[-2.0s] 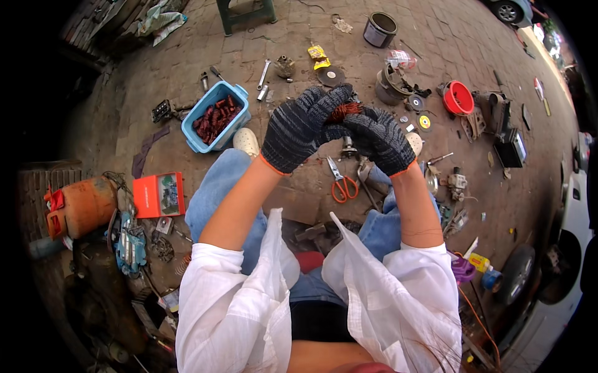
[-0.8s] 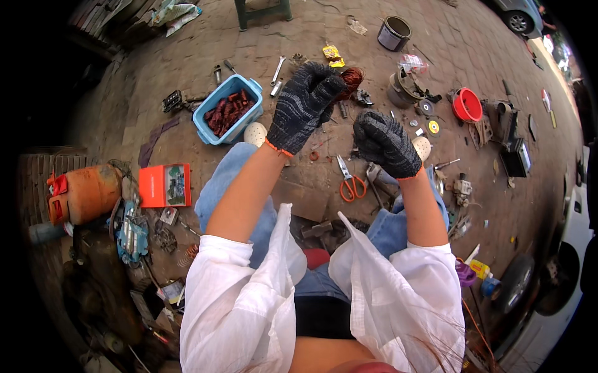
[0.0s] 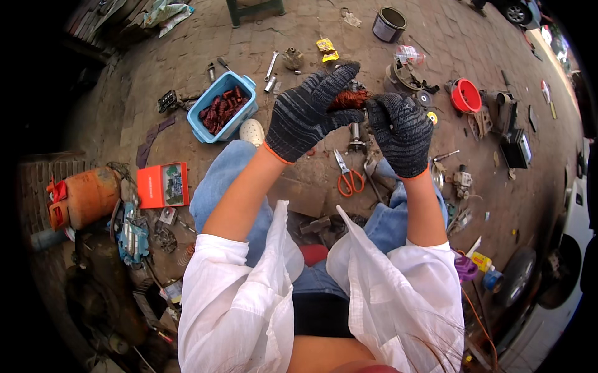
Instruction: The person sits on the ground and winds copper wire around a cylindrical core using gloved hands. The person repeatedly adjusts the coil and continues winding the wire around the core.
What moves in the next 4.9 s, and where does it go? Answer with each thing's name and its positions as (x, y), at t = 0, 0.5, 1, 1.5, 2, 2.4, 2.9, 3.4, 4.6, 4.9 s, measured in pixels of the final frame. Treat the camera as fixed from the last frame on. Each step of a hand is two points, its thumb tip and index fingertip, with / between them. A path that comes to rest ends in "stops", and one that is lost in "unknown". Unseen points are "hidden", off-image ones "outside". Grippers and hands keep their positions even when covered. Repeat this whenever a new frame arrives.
copper wire coil: (347, 100) (347, 99) (337, 89) (354, 113) (333, 101) (335, 99) (341, 132) (333, 106) (335, 120) (345, 115)
left hand: (359, 118)/(351, 67) (354, 118)/(346, 78) (345, 102)/(329, 77) (347, 110)/(343, 106) (336, 109)/(324, 99) (325, 81)/(332, 96) (334, 121)/(343, 114) (316, 127)/(324, 85) (320, 117)/(336, 93) (339, 108)/(340, 103)
right hand: (371, 109)/(378, 101) (365, 112)/(372, 105) (360, 113)/(363, 101) (361, 110)/(353, 104) (352, 116)/(356, 107) (337, 131)/(338, 117) (365, 102)/(365, 98) (338, 132)/(336, 128) (333, 131)/(335, 104) (344, 125)/(347, 99)

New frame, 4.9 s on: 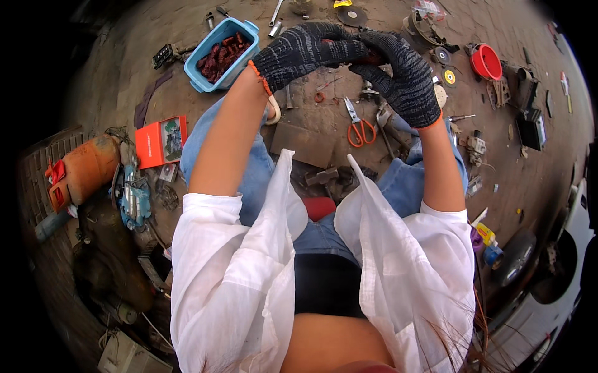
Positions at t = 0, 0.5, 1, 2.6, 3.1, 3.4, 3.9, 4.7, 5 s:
copper wire coil: (363, 56) (340, 38) hidden (344, 46) (345, 19) (345, 6) outside (382, 89) (384, 100)
left hand: (356, 48)/(356, 43) (322, 33)/(338, 29) outside (352, 54)/(348, 42) (421, 232)/(436, 198) (411, 237)/(432, 193) outside (386, 93)/(382, 85) (385, 100)/(380, 93)
right hand: (361, 68)/(366, 39) (344, 47)/(343, 17) outside (457, 108)/(454, 106) (494, 54)/(490, 39) (458, 19)/(451, 7) (351, 60)/(345, 53) (428, 16)/(415, 9) (447, 25)/(439, 18)

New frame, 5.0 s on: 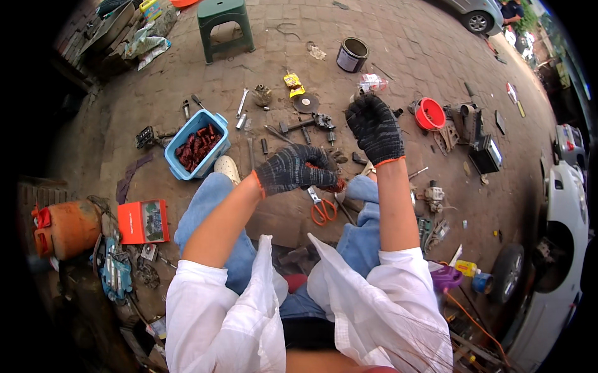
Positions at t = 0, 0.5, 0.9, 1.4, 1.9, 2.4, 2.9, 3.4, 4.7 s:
copper wire coil: (329, 181) (327, 183) (305, 128) (314, 134) (317, 134) (305, 127) (295, 118) (297, 119) (309, 149)
left hand: (330, 180)/(326, 176) (328, 181)/(324, 179) (316, 136)/(304, 122) (319, 150)/(306, 124) (318, 151)/(312, 119) (311, 138)/(301, 110) (306, 127)/(292, 105) (305, 128)/(292, 103) (305, 124)/(310, 128)
right hand: (376, 101)/(368, 97) (399, 91)/(394, 96) (381, 101)/(385, 102) (334, 138)/(339, 132) (320, 148)/(321, 140) (319, 137)/(323, 131) (316, 135)/(319, 129) (321, 135)/(322, 128) (328, 119)/(322, 118)

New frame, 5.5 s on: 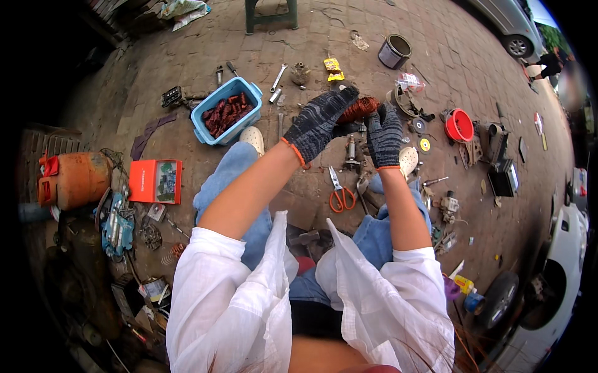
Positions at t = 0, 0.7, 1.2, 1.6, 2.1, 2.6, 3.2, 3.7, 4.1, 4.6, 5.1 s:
copper wire coil: (357, 110) (347, 97) (341, 116) (336, 126) (342, 101) (327, 85) (345, 86) (358, 93) (372, 109) (354, 100) (360, 132)
left hand: (348, 97)/(352, 92) (352, 108)/(343, 85) (314, 89)/(334, 104) (312, 88)/(331, 107) (310, 74)/(333, 90) (307, 68)/(321, 78) (353, 94)/(343, 80) (361, 101)/(355, 88) (366, 111)/(365, 94) (353, 103)/(349, 88) (356, 122)/(359, 115)
right hand: (372, 111)/(374, 108) (369, 110)/(375, 110) (385, 138)/(387, 127) (400, 134)/(402, 120) (372, 126)/(374, 109) (407, 106)/(407, 102) (380, 97)/(379, 101) (382, 103)/(375, 106) (391, 101)/(384, 102) (373, 113)/(376, 108) (384, 108)/(378, 105)

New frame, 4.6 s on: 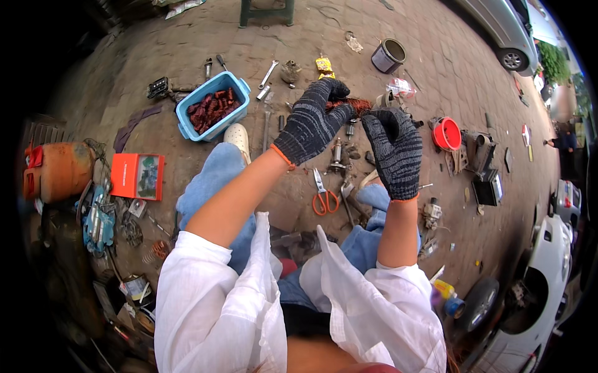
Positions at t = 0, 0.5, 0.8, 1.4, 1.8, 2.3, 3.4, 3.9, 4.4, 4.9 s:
copper wire coil: (349, 106) (354, 141) (346, 111) (343, 141) (346, 113) (342, 110) (342, 142) (346, 102) (361, 148) (363, 140)
left hand: (348, 110)/(345, 93) (351, 131)/(354, 123) (339, 110)/(339, 97) (342, 126)/(343, 118) (333, 115)/(341, 100) (333, 103)/(340, 100) (341, 124)/(342, 118) (338, 97)/(334, 93) (358, 133)/(361, 124) (358, 125)/(363, 123)
right hand: (369, 122)/(372, 117) (379, 117)/(372, 113) (346, 137)/(348, 127) (370, 114)/(364, 116) (359, 129)/(359, 121) (353, 136)/(351, 129) (360, 123)/(356, 118) (361, 119)/(357, 107) (433, 111)/(404, 95) (460, 143)/(429, 105)

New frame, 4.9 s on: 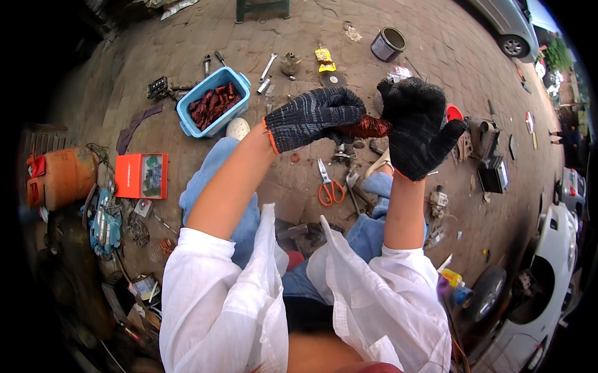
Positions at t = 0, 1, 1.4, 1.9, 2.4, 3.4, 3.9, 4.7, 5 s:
copper wire coil: (364, 127) (356, 128) (344, 111) (365, 144) (361, 125) (359, 130) (360, 127) (361, 140) (360, 154)
left hand: (358, 112)/(364, 110) (343, 117)/(356, 100) (333, 105)/(341, 87) (357, 139)/(366, 120) (358, 128)/(362, 109) (363, 135)/(372, 116) (365, 128)/(369, 112) (357, 123)/(363, 126) (358, 139)/(365, 140)
right hand: (463, 127)/(429, 89) (458, 105)/(441, 109) (412, 119)/(397, 107) (394, 109)/(385, 105) (392, 111)/(388, 103) (390, 102)/(382, 100) (394, 103)/(386, 98) (390, 109)/(384, 96) (395, 112)/(387, 97)

